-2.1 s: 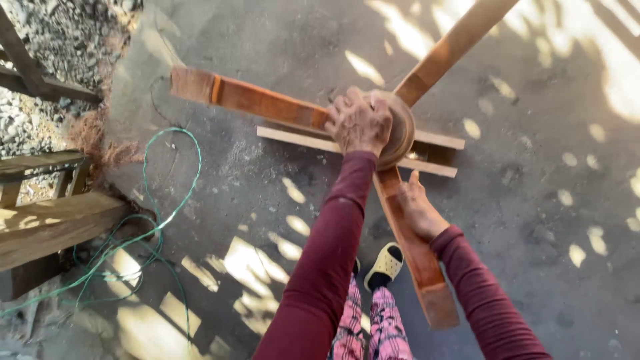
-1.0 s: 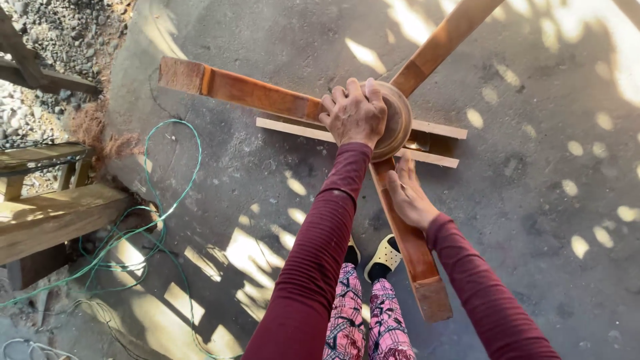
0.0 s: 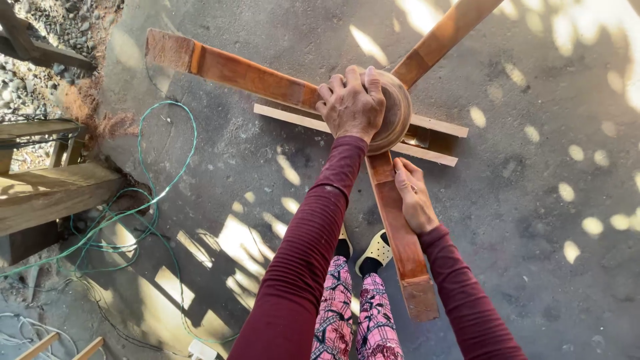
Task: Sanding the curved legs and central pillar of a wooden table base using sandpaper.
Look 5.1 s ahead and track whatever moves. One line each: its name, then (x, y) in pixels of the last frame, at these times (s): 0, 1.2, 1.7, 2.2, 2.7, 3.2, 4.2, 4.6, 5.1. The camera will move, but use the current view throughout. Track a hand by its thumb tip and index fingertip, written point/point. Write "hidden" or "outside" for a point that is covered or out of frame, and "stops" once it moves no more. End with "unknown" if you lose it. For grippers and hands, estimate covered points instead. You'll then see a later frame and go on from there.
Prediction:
folded piece of brown sandpaper: (397, 166) (389, 166) (391, 164) (392, 175) (400, 177) (396, 183) (373, 180) (358, 194) (384, 223)
right hand: (403, 177)/(397, 163) (386, 172)/(384, 165) (388, 174)/(385, 164) (389, 179)/(387, 168) (396, 184)/(391, 174) (396, 190)/(391, 177) (374, 189)/(369, 182) (359, 197)/(363, 189) (384, 228)/(377, 212)

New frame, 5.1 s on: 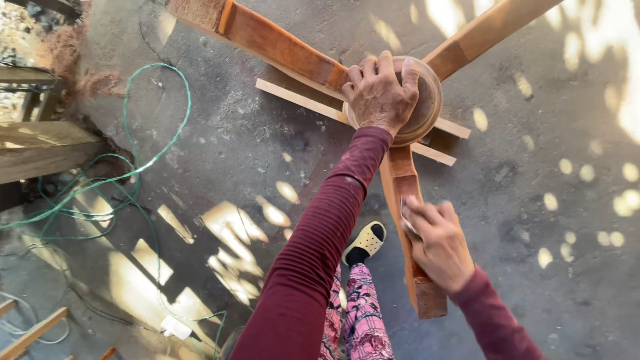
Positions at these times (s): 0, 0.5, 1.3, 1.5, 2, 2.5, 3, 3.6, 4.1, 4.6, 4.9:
folded piece of brown sandpaper: (407, 219) (414, 235) (405, 222) (396, 197) (406, 206) (448, 285) (459, 239) (404, 214) (397, 194) (404, 177) (408, 177)
left hand: (409, 65)/(387, 61) (411, 66)/(388, 57) (410, 67)/(388, 56) (411, 64)/(389, 59) (409, 62)/(386, 54) (409, 64)/(386, 51) (411, 213)/(411, 198) (415, 219)/(422, 195) (406, 206)/(405, 174) (408, 185)/(411, 169) (410, 181)/(414, 165)
right hand: (407, 224)/(401, 207) (413, 237)/(409, 223) (402, 225)/(399, 212) (397, 209)/(394, 197) (408, 212)/(403, 201) (438, 282)/(425, 265) (482, 218)/(476, 214) (433, 231)/(432, 214) (399, 211)/(395, 176) (437, 172)/(440, 141) (383, 98)/(406, 47)

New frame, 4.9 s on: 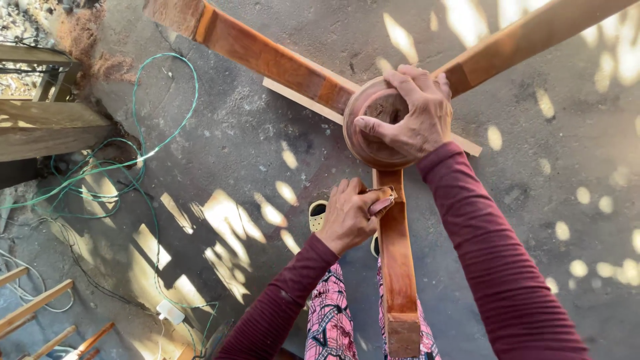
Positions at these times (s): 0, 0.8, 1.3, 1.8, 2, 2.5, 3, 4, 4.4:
folded piece of brown sandpaper: (383, 201) (377, 185) (385, 186) (391, 189) (378, 196) (397, 194) (382, 205) (356, 208) (379, 311)
left hand: (384, 206)/(390, 190) (381, 192)/(383, 182) (385, 196)/(392, 183) (384, 198)/(399, 187) (375, 203)/(394, 193) (382, 202)/(396, 190) (384, 210)/(390, 197) (362, 215)/(362, 204) (380, 319)/(376, 296)
right hand: (362, 120)/(391, 69) (356, 115)/(383, 71) (359, 114)/(384, 72) (358, 113)/(384, 70) (358, 114)/(383, 70) (358, 115)/(382, 69) (360, 116)/(382, 67) (369, 126)/(396, 86) (406, 262)/(393, 239)

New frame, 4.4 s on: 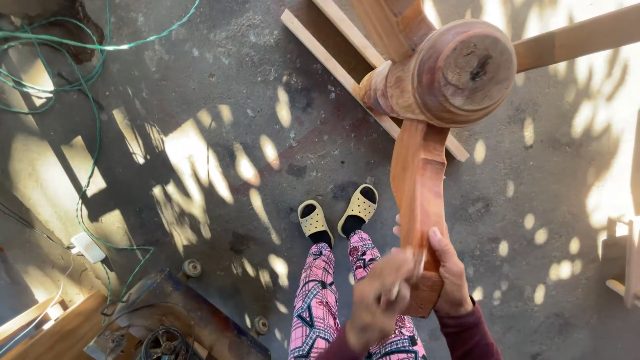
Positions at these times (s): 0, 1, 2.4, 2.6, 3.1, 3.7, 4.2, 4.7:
folded piece of brown sandpaper: (408, 270) (374, 247) (385, 191) (392, 253) (408, 269) (410, 280) (447, 346) (473, 266)
left hand: (406, 278)/(409, 255) (370, 267)/(373, 240) (377, 203)/(386, 196) (379, 257)/(386, 249) (392, 281)/(402, 271) (384, 292)/(403, 286) outside (444, 306)/(424, 275)
right hand: (437, 232)/(417, 212) (410, 255)/(398, 230) (431, 272)/(407, 231) (438, 276)/(406, 234) (452, 290)/(410, 235) (446, 296)/(406, 240) (479, 356)/(460, 294) (472, 284)/(482, 262)

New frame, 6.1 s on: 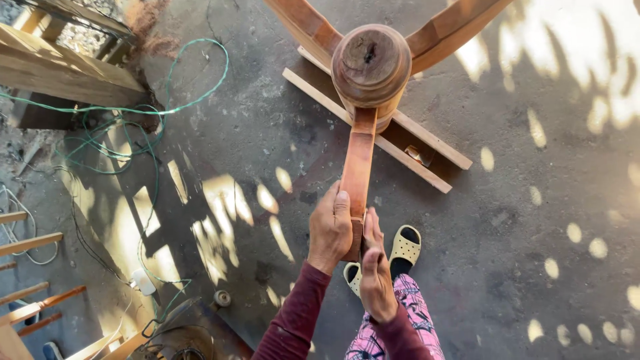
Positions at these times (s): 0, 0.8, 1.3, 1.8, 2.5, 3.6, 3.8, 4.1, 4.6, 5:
folded piece of brown sandpaper: (364, 232) (372, 167) (362, 153) (374, 137) (367, 131) (359, 134) (361, 139) (356, 139) stops
right hand: (375, 243)/(371, 208) (373, 174)/(368, 164) (369, 163)/(366, 157) (372, 147)/(369, 136) (362, 133)/(363, 136) (353, 138)/(360, 136) (356, 139)/(359, 138) (353, 143)/(352, 135) (349, 137)/(348, 131) (354, 139)/(353, 133)

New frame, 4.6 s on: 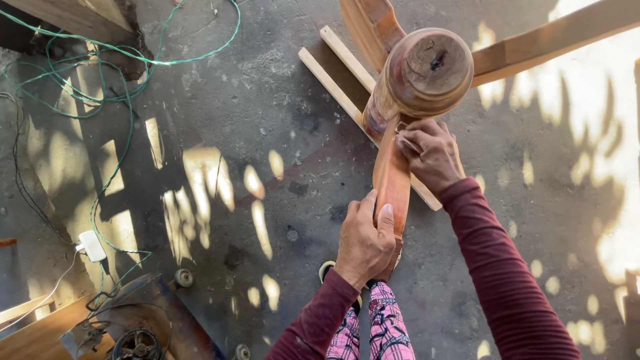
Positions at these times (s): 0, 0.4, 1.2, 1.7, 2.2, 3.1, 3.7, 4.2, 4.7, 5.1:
folded piece of brown sandpaper: (404, 140) (405, 142) (399, 143) (408, 148) (400, 216) (428, 141) (442, 194) (459, 257) (354, 214) (349, 179)
left hand: (387, 210)/(372, 192) (387, 209)/(374, 192) (388, 211)/(375, 193) (385, 211)/(374, 193) (381, 211)/(370, 196) (382, 213)/(376, 196) (375, 215)/(369, 198) (334, 273)/(338, 206) (356, 226)/(359, 212) (356, 193)/(359, 175)
right hand: (403, 141)/(402, 135) (405, 144)/(404, 138) (399, 146)/(397, 133) (413, 160)/(405, 142) (406, 237)/(398, 208) (432, 149)/(417, 131) (420, 190)/(393, 179) (484, 241)/(482, 230) (412, 113)/(456, 115) (391, 127)/(403, 117)

